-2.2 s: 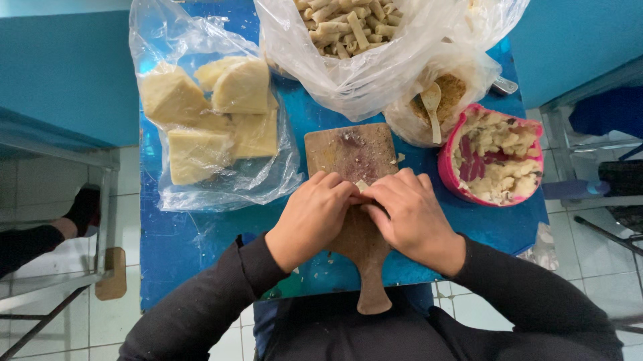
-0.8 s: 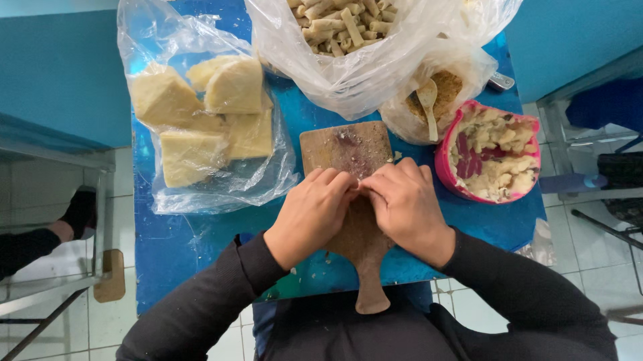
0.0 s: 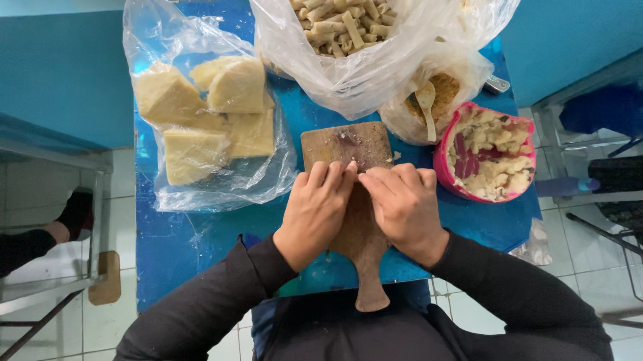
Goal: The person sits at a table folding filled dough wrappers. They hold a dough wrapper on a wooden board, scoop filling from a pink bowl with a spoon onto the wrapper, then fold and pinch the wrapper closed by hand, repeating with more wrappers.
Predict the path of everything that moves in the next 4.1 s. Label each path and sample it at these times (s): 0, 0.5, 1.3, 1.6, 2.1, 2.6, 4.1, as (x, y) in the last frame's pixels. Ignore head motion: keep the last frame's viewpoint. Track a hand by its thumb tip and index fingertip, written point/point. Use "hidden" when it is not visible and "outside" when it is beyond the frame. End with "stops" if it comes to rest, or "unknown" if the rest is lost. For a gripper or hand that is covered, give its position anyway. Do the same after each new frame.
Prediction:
small rolled dough wrapper: (356, 168) (363, 167) (351, 178) (354, 182) (365, 186) (368, 187) (370, 192)
left hand: (340, 195)/(350, 158) (352, 183)/(357, 165) (351, 181)/(356, 172) (349, 179)/(353, 165) (358, 189)/(363, 175) (362, 192)/(361, 178) (362, 195)/(365, 176)
right hand: (371, 189)/(360, 174) (371, 171)/(366, 156) (378, 208)/(380, 175) (425, 188)/(448, 161) (416, 203)/(420, 174) (403, 209)/(376, 186) (413, 217)/(378, 205)

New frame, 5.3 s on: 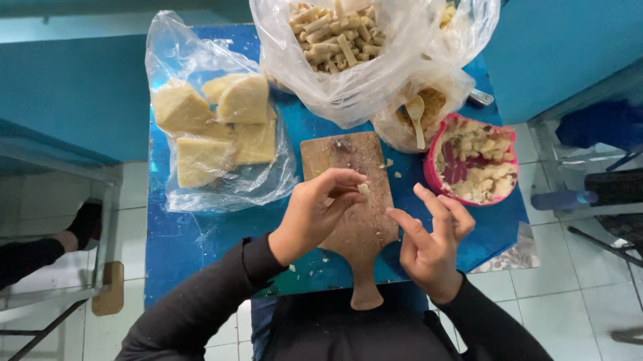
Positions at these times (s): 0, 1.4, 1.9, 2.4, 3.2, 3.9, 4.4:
small stack of triangular dough wrappers: hidden hidden hidden (259, 120) (343, 216) (395, 205) (353, 207)
left hand: (359, 197)/(360, 179) (236, 194)/(249, 147) (254, 153)/(270, 110) (248, 145)/(249, 100) (324, 217)/(310, 167) (271, 231)/(248, 208) (337, 194)/(334, 183)
right hand: (414, 226)/(390, 211) (441, 226)/(457, 194) (437, 229)/(446, 205) (436, 231)/(443, 207) (386, 268)/(379, 215) (401, 212)/(407, 161) (405, 196)/(422, 151)

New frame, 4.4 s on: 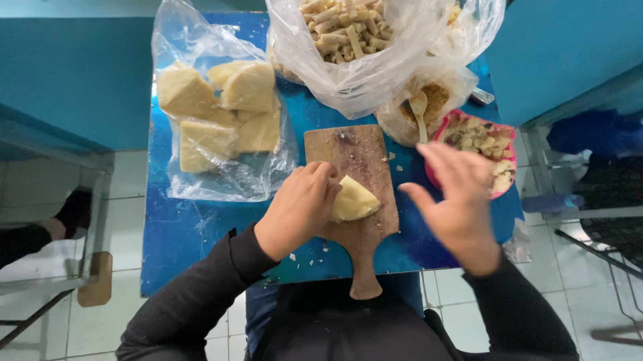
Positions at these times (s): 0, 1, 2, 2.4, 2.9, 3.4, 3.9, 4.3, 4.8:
left hand: (337, 187)/(334, 176) (343, 203)/(341, 186) (342, 205)/(332, 193) (337, 204)/(322, 199) (341, 204)/(332, 198) (337, 200)/(328, 192) (341, 207)/(330, 192) stops
right hand: (404, 191)/(423, 147) (442, 215)/(462, 191) (448, 217)/(464, 196) (398, 215)/(376, 191) (397, 196)/(378, 181) (385, 192)/(350, 176) (393, 196)/(353, 174) (373, 209)/(365, 180) (379, 209)/(363, 180)

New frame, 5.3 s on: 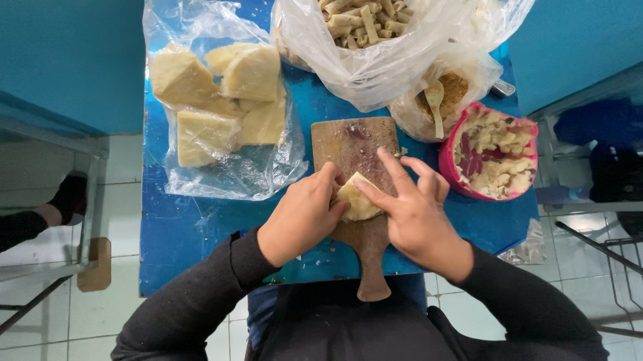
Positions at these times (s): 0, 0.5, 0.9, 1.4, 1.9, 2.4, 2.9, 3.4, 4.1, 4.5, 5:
small plastic spoon: (435, 102) (435, 102) (435, 102) (435, 102) (434, 97) (453, 83) (447, 80) (452, 95) (444, 95) (452, 99) (445, 100)
right hand: (394, 209)/(360, 185) (400, 194)/(360, 173) (402, 194)/(367, 167) (400, 205)/(360, 183) (421, 141)/(430, 127) (477, 93)/(470, 90) (467, 78)/(465, 75) (489, 88)/(485, 83) (476, 84)/(476, 80) (489, 92)/(485, 92) (482, 89)/(478, 88)

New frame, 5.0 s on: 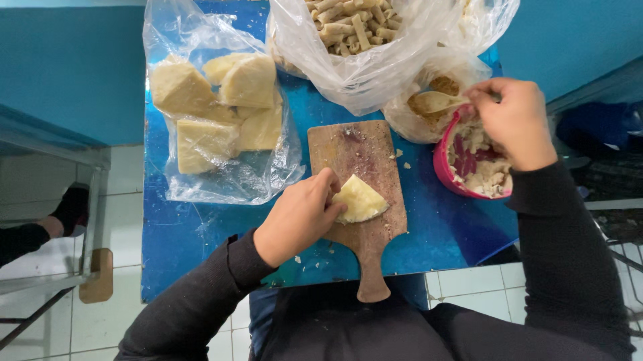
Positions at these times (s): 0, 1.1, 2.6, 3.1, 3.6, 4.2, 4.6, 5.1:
small plastic spoon: (439, 102) (374, 210) (431, 106) stops
left hand: (343, 208)/(333, 190) (345, 206)/(339, 186) (353, 209)/(350, 187) (352, 212)/(353, 192) (349, 211)/(353, 209) (352, 211)/(350, 207) (348, 208)/(352, 201) (348, 200)/(345, 196)
right hand: (474, 91)/(471, 90) (419, 239)/(395, 219) (378, 211)/(384, 206) (368, 209)/(369, 197) (373, 217)/(367, 204) (367, 210)/(371, 206) (371, 207)/(363, 200) (366, 200)/(369, 197)

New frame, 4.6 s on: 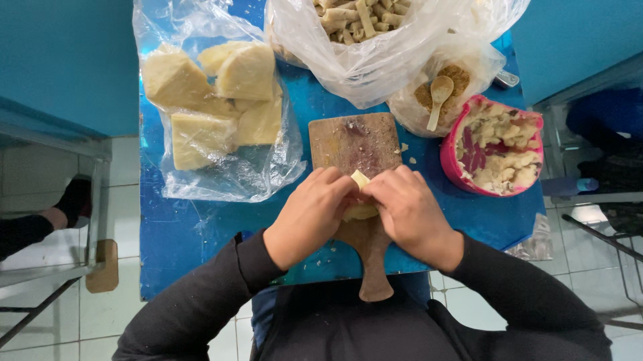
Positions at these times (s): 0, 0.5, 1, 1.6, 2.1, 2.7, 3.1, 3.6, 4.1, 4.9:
single filled dough wrapper: (360, 182) (360, 182) (360, 178) (359, 179) (357, 177) (355, 166) (357, 164) (363, 165) hidden hidden
left hand: (351, 202)/(355, 196) (351, 194)/(348, 190) (347, 200)/(352, 195) (350, 192)/(348, 187) (349, 189)/(349, 182) (341, 175)/(353, 155) (347, 172)/(352, 160) (350, 170)/(352, 156) (347, 26)/outside (334, 202)/(326, 175)
right hand: (375, 202)/(366, 195) (370, 194)/(372, 191) (370, 200)/(366, 192) (370, 194)/(366, 187) (367, 186)/(364, 178) (378, 182)/(359, 165) (369, 170)/(365, 157) (365, 180)/(363, 145) (355, 165)/(364, 128) (419, 169)/(443, 125)

